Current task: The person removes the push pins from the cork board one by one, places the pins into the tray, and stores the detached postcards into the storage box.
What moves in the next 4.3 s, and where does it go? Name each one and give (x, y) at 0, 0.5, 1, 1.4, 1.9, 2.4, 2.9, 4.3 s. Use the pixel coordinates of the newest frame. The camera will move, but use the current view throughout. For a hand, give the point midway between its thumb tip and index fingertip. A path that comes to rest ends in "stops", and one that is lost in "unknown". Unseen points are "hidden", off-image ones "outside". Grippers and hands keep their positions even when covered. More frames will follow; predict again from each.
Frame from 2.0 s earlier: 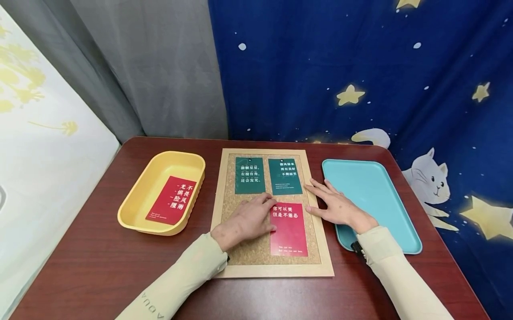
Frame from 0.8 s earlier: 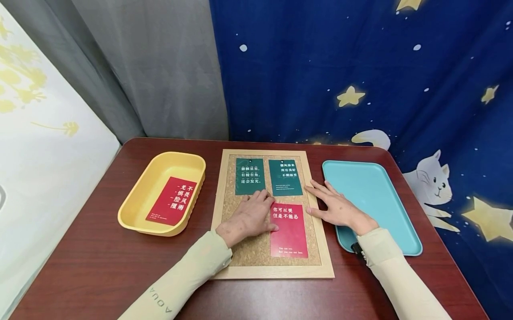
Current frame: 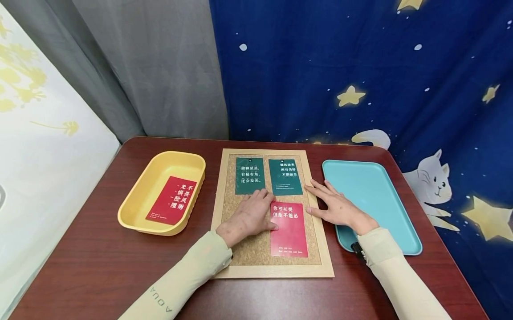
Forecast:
red postcard with two horizontal lines of white text: (288, 229) (287, 228) (288, 224) (288, 218) (288, 215) (285, 211) (283, 211) (276, 208)
left hand: (272, 215) (273, 214) (274, 210) (274, 203) (273, 197) (272, 191) (272, 190) (264, 186)

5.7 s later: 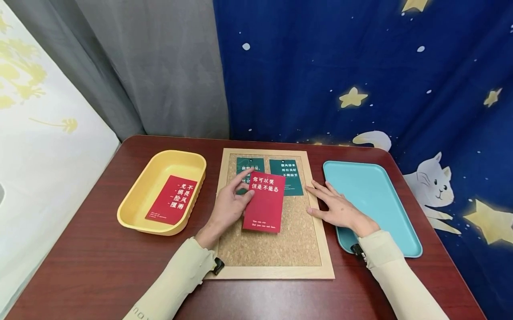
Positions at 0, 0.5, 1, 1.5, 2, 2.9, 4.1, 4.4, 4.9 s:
red postcard with two horizontal lines of white text: (265, 203) (256, 199) (253, 194) (246, 192) (241, 189) (226, 184) (208, 183) (204, 183) (196, 184)
left hand: (249, 180) (240, 176) (236, 171) (229, 169) (222, 167) (207, 164) (187, 163) (183, 163) (175, 163)

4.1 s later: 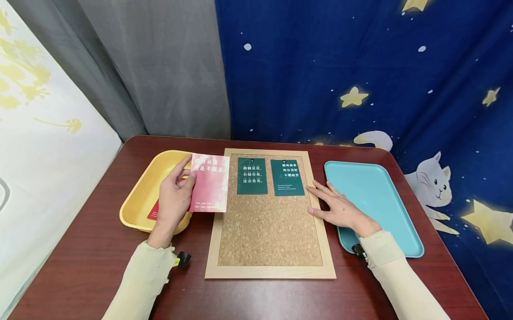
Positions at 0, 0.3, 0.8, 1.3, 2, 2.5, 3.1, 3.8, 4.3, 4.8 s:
red postcard with two horizontal lines of white text: (209, 183) (206, 183) (197, 184) (191, 184) (183, 186) (176, 188) (169, 188) (172, 194) (175, 197) (176, 198)
left hand: (188, 163) (185, 163) (176, 163) (170, 164) (161, 167) (152, 170) (145, 170) (154, 175) (156, 179) (160, 182)

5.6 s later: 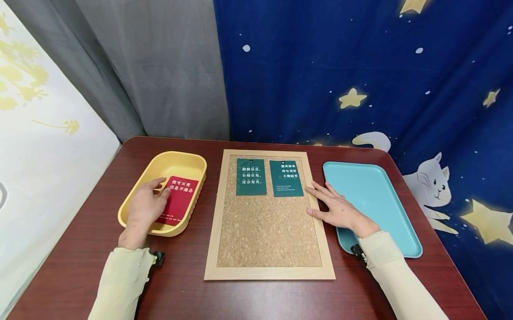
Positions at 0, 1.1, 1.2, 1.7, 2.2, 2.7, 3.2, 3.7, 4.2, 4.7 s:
left hand: (162, 185) (165, 176) (166, 175) (181, 173) (206, 175) (230, 181) (242, 184) (249, 184) (259, 185) (264, 186)

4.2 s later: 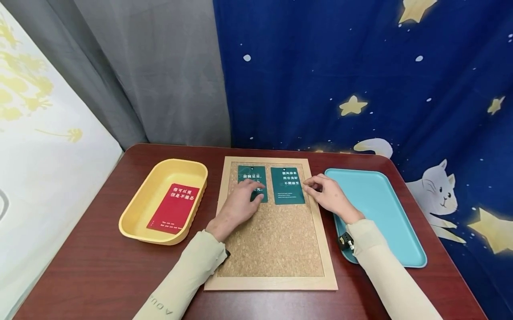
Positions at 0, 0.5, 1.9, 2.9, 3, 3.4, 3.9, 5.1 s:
left hand: (259, 192) (265, 193) (278, 194) unknown
right hand: (300, 186) (297, 184) (295, 184) (294, 185) (294, 184) (293, 182) (292, 178) (289, 174)

